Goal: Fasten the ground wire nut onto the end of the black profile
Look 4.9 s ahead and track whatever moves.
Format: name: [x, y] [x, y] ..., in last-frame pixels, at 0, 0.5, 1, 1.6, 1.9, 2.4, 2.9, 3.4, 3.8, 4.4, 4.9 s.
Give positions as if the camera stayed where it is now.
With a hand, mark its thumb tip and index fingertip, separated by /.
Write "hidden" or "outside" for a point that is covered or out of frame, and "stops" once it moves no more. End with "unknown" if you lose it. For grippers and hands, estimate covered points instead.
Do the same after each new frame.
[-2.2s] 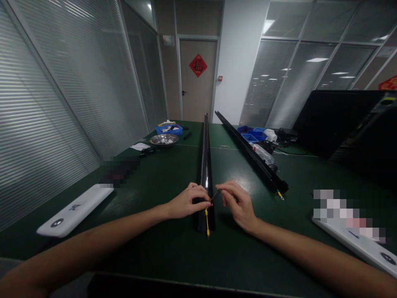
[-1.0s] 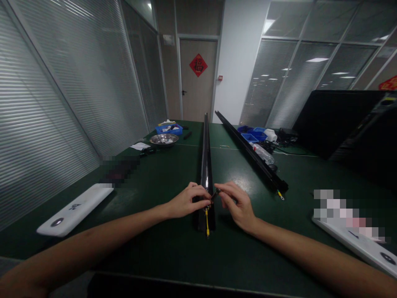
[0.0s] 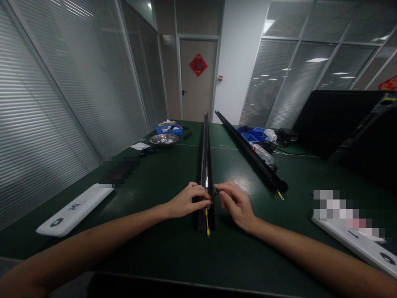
right hand: [222, 194]/[214, 188] [222, 194]/[215, 189] [222, 194]/[214, 189] [213, 198]/[209, 199] [212, 199]/[207, 199] stops

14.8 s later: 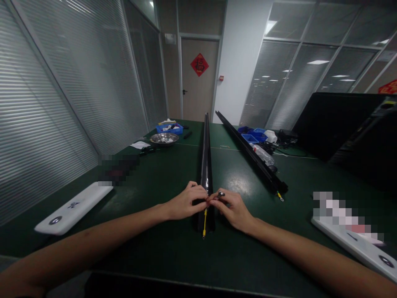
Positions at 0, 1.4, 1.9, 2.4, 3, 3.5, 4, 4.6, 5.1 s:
left hand: [210, 205]/[211, 208] [204, 186]/[204, 190] [208, 200]/[210, 200] [211, 205]/[206, 205] [210, 204]/[206, 204] [210, 203]/[209, 204] stops

